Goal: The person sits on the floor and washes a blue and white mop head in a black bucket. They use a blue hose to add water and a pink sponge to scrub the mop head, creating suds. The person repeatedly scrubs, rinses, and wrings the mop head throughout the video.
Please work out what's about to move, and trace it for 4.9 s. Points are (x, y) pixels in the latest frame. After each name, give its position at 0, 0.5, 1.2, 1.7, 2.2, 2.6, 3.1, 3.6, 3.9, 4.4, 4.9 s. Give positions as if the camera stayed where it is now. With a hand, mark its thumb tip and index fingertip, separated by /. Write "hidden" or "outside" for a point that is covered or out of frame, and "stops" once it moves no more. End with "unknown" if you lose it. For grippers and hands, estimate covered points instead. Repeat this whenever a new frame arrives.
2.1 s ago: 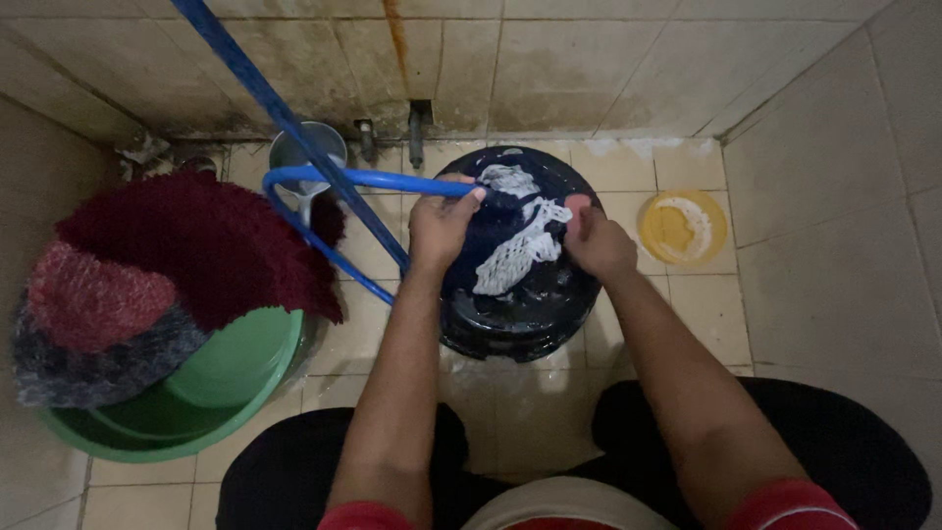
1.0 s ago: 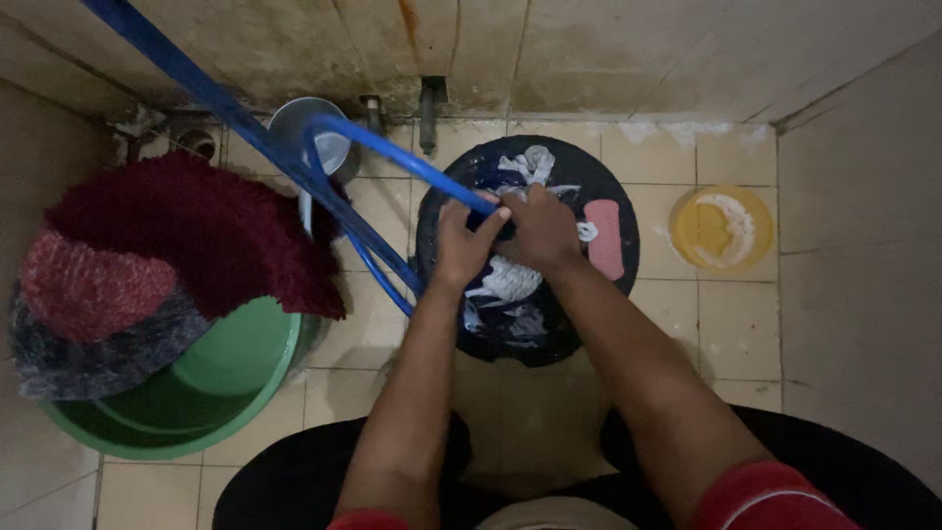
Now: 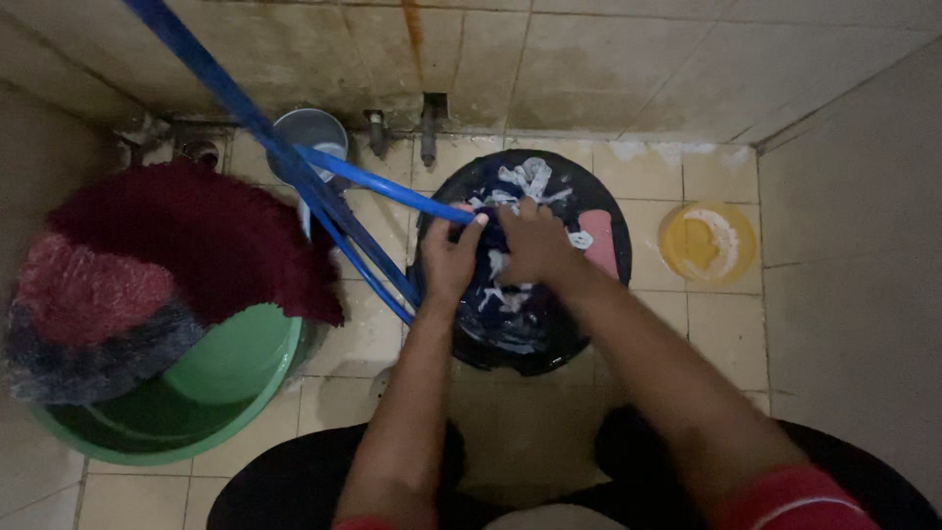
blue and white mop head: (512, 243) (517, 252) (519, 250) (532, 252) (528, 256) (536, 258) (518, 231) (518, 227) (527, 237) (535, 244) (526, 248)
blue water hose: (309, 155) (301, 161) (290, 153) (306, 148) (307, 152) (306, 145) (294, 166) (297, 151) (296, 162) (314, 149) (320, 142)
left hand: (481, 218)/(469, 209) (479, 206)/(465, 199) (469, 194)/(456, 186) (488, 219)/(475, 211) (493, 224)/(480, 219) (488, 217)/(476, 212) (475, 215)/(463, 209) (477, 213)/(466, 206) (480, 210)/(466, 203) stops
right hand: (501, 269)/(500, 214) (514, 202)/(531, 184) (493, 292)/(494, 263) (491, 294)/(495, 275) (500, 297)/(502, 209) (504, 281)/(505, 216) (515, 245)/(510, 191) (496, 270)/(518, 191) (492, 271)/(494, 186) (487, 256)/(492, 212) (525, 276)/(539, 210)

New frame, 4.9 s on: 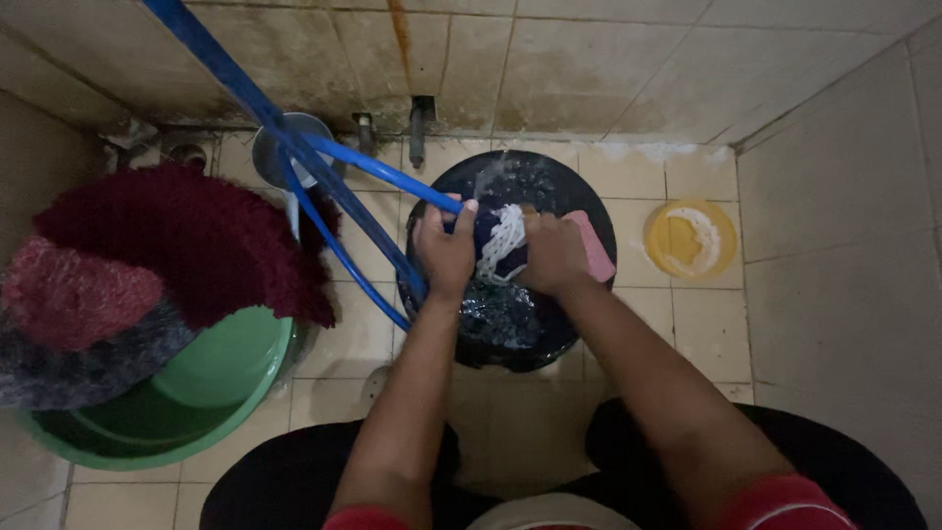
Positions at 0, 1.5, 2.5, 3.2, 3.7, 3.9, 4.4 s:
blue and white mop head: (512, 243) (499, 240) (471, 208) (477, 219) (483, 178) (492, 155) (478, 218)
blue water hose: (306, 143) (305, 157) (248, 150) (240, 140) (233, 144) (235, 144) (273, 116)
left hand: (472, 206)/(457, 203) (465, 209)/(450, 204) (424, 194)/(415, 192) (422, 187)/(411, 185) (420, 180)/(410, 179) (425, 178)/(412, 174) (439, 170)/(426, 165)
right hand: (513, 271)/(524, 205) (487, 291)/(506, 200) (441, 248)/(450, 159) (446, 245)/(450, 176) (487, 191)/(513, 149) (491, 200)/(520, 133) (496, 279)/(499, 200)

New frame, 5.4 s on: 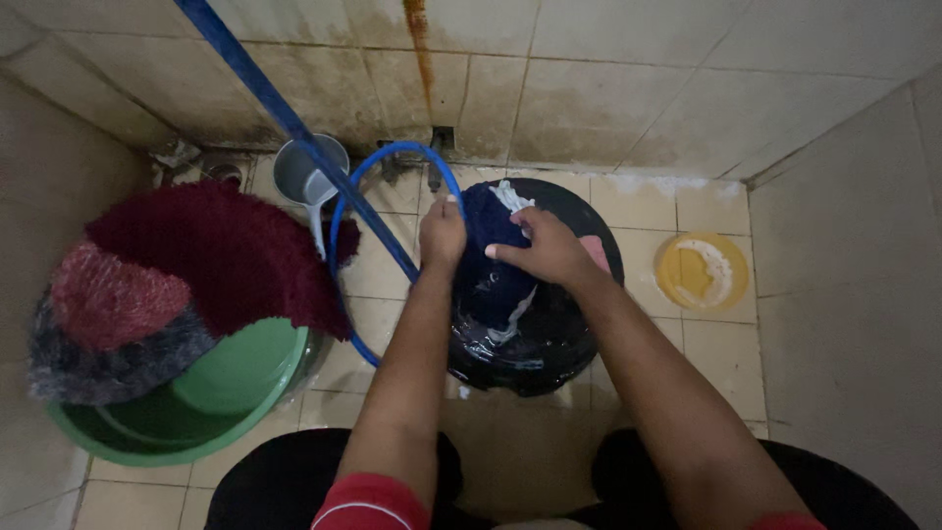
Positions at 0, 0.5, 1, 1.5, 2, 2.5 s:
blue and white mop head: (495, 258) (505, 273) (500, 244) (523, 256) (525, 247) (544, 205)
blue water hose: (350, 184) (348, 213) stops
left hand: (451, 198)/(450, 193) (499, 207)/(487, 194) (508, 251)/(459, 225) (514, 226)/(509, 209) (472, 238)/(467, 231) (471, 232)/(462, 225)
right hand: (490, 255)/(515, 222) (507, 243)/(515, 230) (500, 295)/(514, 228) (518, 251)/(532, 231) (551, 234)/(555, 210) (576, 208)/(581, 173)

